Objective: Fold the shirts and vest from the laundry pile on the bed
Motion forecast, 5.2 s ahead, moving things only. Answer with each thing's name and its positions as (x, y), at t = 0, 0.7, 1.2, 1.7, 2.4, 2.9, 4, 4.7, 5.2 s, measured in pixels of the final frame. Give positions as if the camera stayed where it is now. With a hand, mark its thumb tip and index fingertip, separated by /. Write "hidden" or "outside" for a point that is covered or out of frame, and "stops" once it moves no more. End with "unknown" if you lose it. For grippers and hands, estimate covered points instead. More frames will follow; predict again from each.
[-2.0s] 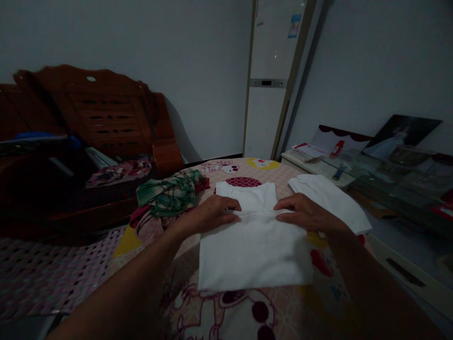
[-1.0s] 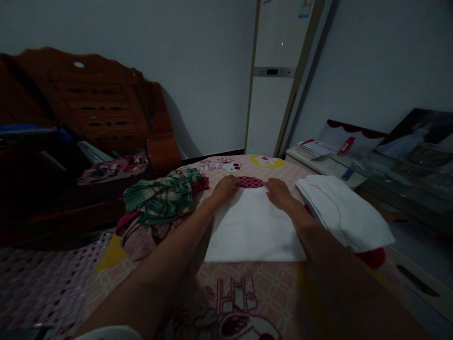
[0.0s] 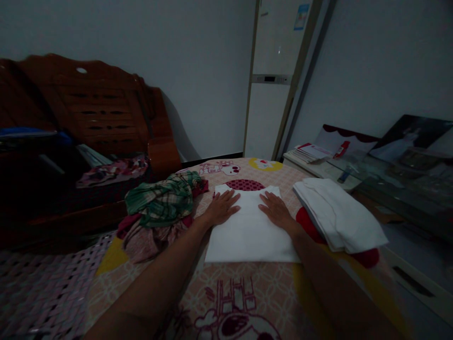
white vest: (250, 226) (251, 224) (251, 224) (252, 224) (254, 235) (253, 237) (260, 243) (264, 246) (252, 237)
left hand: (238, 208)/(239, 196) (219, 195)/(215, 194) (217, 193)/(216, 195) (221, 194)/(220, 191) (215, 221)/(223, 216) (217, 228)/(223, 227) (262, 237)/(267, 216) (266, 241)/(274, 224) (228, 219)/(227, 216)
right hand: (261, 207)/(260, 196) (273, 195)/(279, 190) (282, 192)/(282, 187) (276, 194)/(277, 191) (287, 223)/(282, 221) (293, 231)/(285, 234) (281, 212)/(279, 212) (277, 212)/(274, 213) (266, 210)/(265, 214)

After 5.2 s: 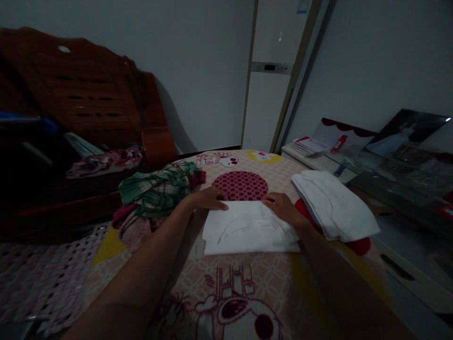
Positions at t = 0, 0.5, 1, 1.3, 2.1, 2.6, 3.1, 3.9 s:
white vest: (250, 227) (249, 224) (254, 221) (279, 202) (329, 201) (330, 201) (335, 202) (335, 202)
green plaid shirt: (159, 188) (159, 188) (159, 188) (159, 188) (159, 188) (159, 188) (159, 188) (144, 187)
left hand: (226, 209)/(225, 207) (230, 205)/(227, 198) (232, 194)/(229, 192) (231, 194)/(229, 194) (230, 196)/(230, 194) (230, 196)/(229, 196) (221, 196)/(225, 195) (187, 175)/(193, 171)
right hand: (264, 200)/(262, 205) (258, 203)/(263, 205) (258, 201)/(262, 202) (282, 184)/(288, 188) (343, 184)/(348, 192) (323, 186)/(323, 183) (260, 203)/(256, 198) (256, 204)/(254, 195)

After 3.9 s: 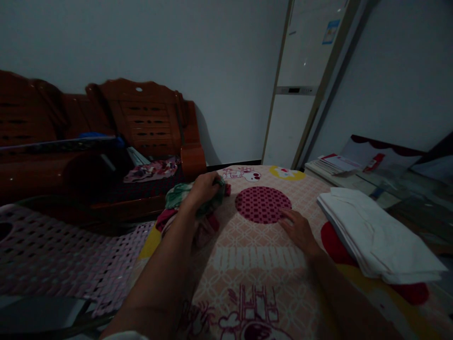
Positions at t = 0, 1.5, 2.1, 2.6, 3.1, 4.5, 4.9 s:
green plaid shirt: (185, 195) (266, 213) (253, 206) (253, 210) (259, 212) (259, 212) (251, 209)
left hand: (218, 187)/(222, 184) (237, 184)/(237, 186) (215, 171)/(212, 172) (209, 169)/(207, 171) (252, 219)/(254, 214) (250, 219)/(253, 219) (229, 179)/(227, 179)
right hand: (280, 221)/(277, 211) (306, 206)/(304, 208) (291, 212)/(289, 214) (300, 208)/(298, 212) (303, 206)/(300, 211) (298, 211)/(297, 214) (295, 211)/(294, 213)

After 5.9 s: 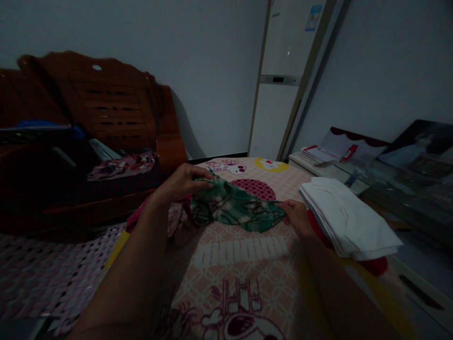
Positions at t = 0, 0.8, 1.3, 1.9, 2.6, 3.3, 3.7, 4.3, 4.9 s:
green plaid shirt: (232, 204) (221, 199) (222, 200) (228, 203) (256, 189) (251, 201) (247, 201) (243, 200) (243, 202)
left hand: (212, 186)/(213, 185) (203, 169)/(200, 171) (205, 171)/(201, 173) (206, 179)/(207, 178) (197, 154)/(192, 145) (207, 180)/(213, 171) (203, 181)/(207, 175) (199, 180)/(204, 175) (201, 182)/(210, 177)
right hand: (278, 202)/(280, 209) (263, 210)/(262, 211) (257, 215)/(260, 219) (276, 212)/(273, 208) unknown

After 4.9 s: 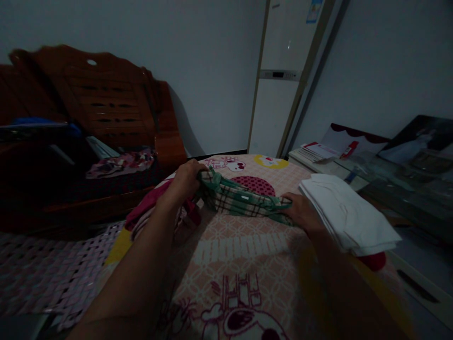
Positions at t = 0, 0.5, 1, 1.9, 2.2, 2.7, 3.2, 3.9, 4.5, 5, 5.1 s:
green plaid shirt: (242, 199) (255, 180) (267, 182) (258, 200) (259, 192) (286, 177) (250, 245) (246, 240) (248, 242) (250, 234) (249, 232)
left hand: (200, 179)/(209, 174) (203, 163)/(210, 152) (202, 152)/(206, 141) (209, 184)/(214, 183) (206, 169)/(207, 167) (159, 135)/(155, 127) (179, 188)/(187, 187) unknown
right hand: (280, 208)/(279, 204) (309, 187)/(307, 180) (353, 175)/(352, 168) (308, 196)/(303, 189) (322, 182)/(324, 177) unknown

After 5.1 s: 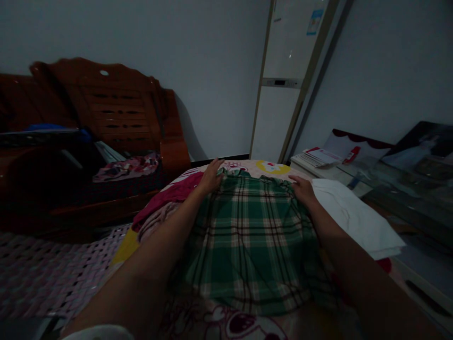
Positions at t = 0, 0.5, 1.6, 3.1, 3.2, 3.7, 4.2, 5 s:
green plaid shirt: (251, 237) (255, 231) (251, 237) (252, 240) (252, 242) (253, 239) (253, 230) (249, 228)
left hand: (223, 176)/(225, 164) (233, 214)/(236, 203) (260, 220)/(262, 208) (264, 222)/(266, 214) (264, 222)/(266, 215) (263, 221)/(266, 209) (253, 220)/(258, 209) (206, 215)/(210, 206)
right hand: (293, 185)/(287, 177) (291, 212)/(284, 209) (273, 179)/(274, 180) (234, 174)/(230, 173) (232, 175)/(229, 175) (244, 181)/(239, 181) (311, 224)/(314, 223) (277, 233)/(278, 236)

